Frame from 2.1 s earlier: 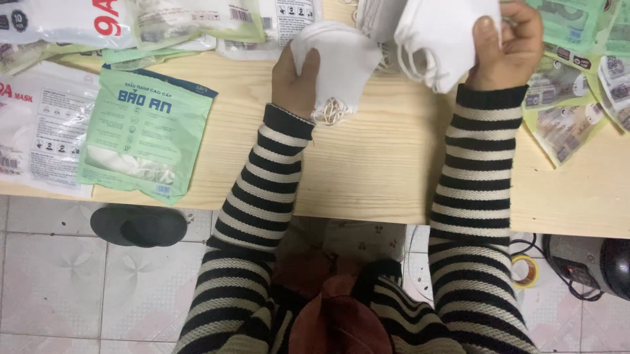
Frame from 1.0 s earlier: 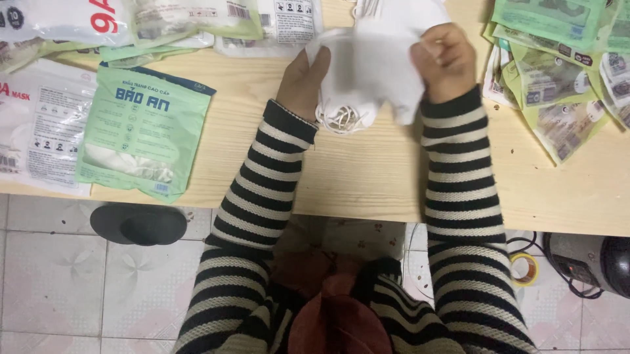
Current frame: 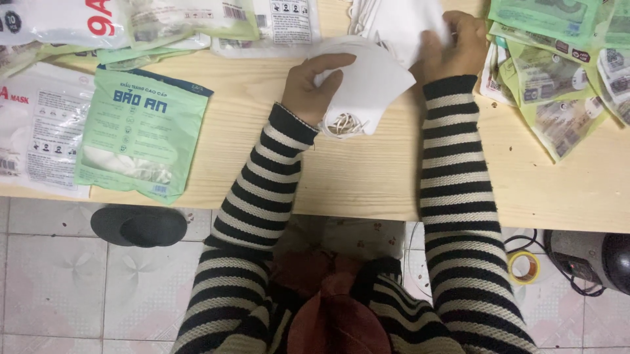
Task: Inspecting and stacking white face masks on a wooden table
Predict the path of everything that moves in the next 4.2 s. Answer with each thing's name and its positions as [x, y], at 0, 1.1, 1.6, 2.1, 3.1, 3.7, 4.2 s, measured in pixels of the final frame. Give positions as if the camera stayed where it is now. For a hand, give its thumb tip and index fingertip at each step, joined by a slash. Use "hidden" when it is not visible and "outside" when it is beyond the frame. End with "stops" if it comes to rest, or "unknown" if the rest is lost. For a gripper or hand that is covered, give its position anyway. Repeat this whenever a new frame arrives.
stack of white face masks: [362, 84] [360, 86] [364, 92] [359, 89] [352, 87] [363, 93] [370, 100]
small bunch of white masks: hidden hidden [408, 27] [451, 32] [415, 61] [366, 83] hidden
left hand: [338, 72]/[350, 60] [339, 60]/[353, 63] [346, 68]/[355, 71] [339, 61]/[344, 82] [333, 57]/[349, 60] [341, 59]/[352, 70] [352, 74]/[362, 70]
right hand: [429, 37]/[445, 21] [382, 64]/[395, 63] [418, 45]/[452, 15] [501, 8]/[513, 10] [448, 37]/[457, 33] [398, 50]/[405, 48] [418, 38]/[451, 13]

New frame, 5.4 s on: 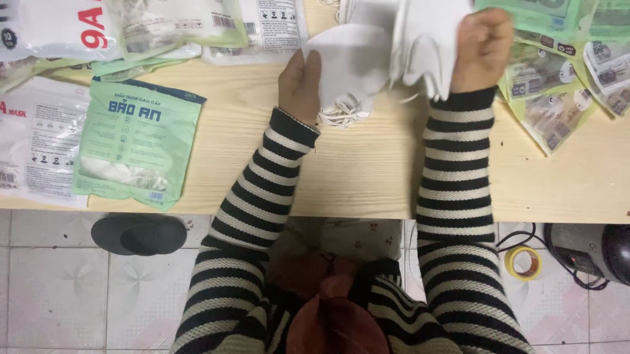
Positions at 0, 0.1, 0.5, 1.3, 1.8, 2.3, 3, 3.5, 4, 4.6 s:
small bunch of white masks: [431, 41] [391, 54] [359, 73] [356, 87] [372, 98] [366, 97] [360, 98] [289, 53] [276, 48] [281, 47]
left hand: [313, 53]/[327, 44] [312, 53]/[327, 45] [315, 54]/[332, 52] [332, 64]/[335, 86] [335, 68]/[350, 82] [340, 73]/[358, 79] [344, 73]/[362, 75] [262, 38]/[266, 37] [248, 34]/[264, 19] [251, 35]/[261, 20]
right hand: [463, 20]/[472, 21] [431, 34]/[438, 32] [394, 40]/[404, 45] [359, 73]/[367, 49] [384, 74]/[396, 71] [365, 75]/[377, 59] [364, 71]/[373, 70] [378, 48]/[385, 48] [345, 85]/[368, 48] [365, 71]/[374, 41]

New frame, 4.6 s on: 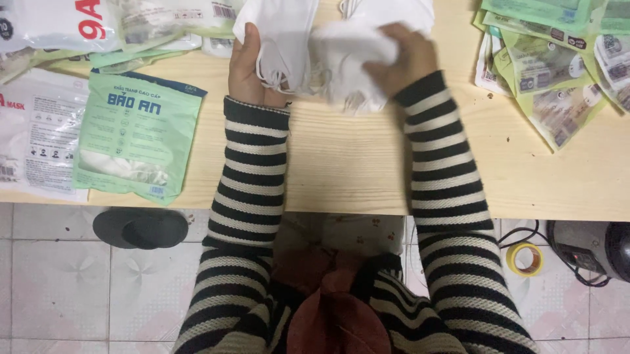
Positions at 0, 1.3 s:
stack of white face masks: [352, 65] [351, 82]
small bunch of white masks: [282, 39] [351, 77]
left hand: [251, 27]/[262, 12] [322, 50]/[336, 42]
right hand: [367, 65]/[377, 34] [366, 54]/[365, 57]

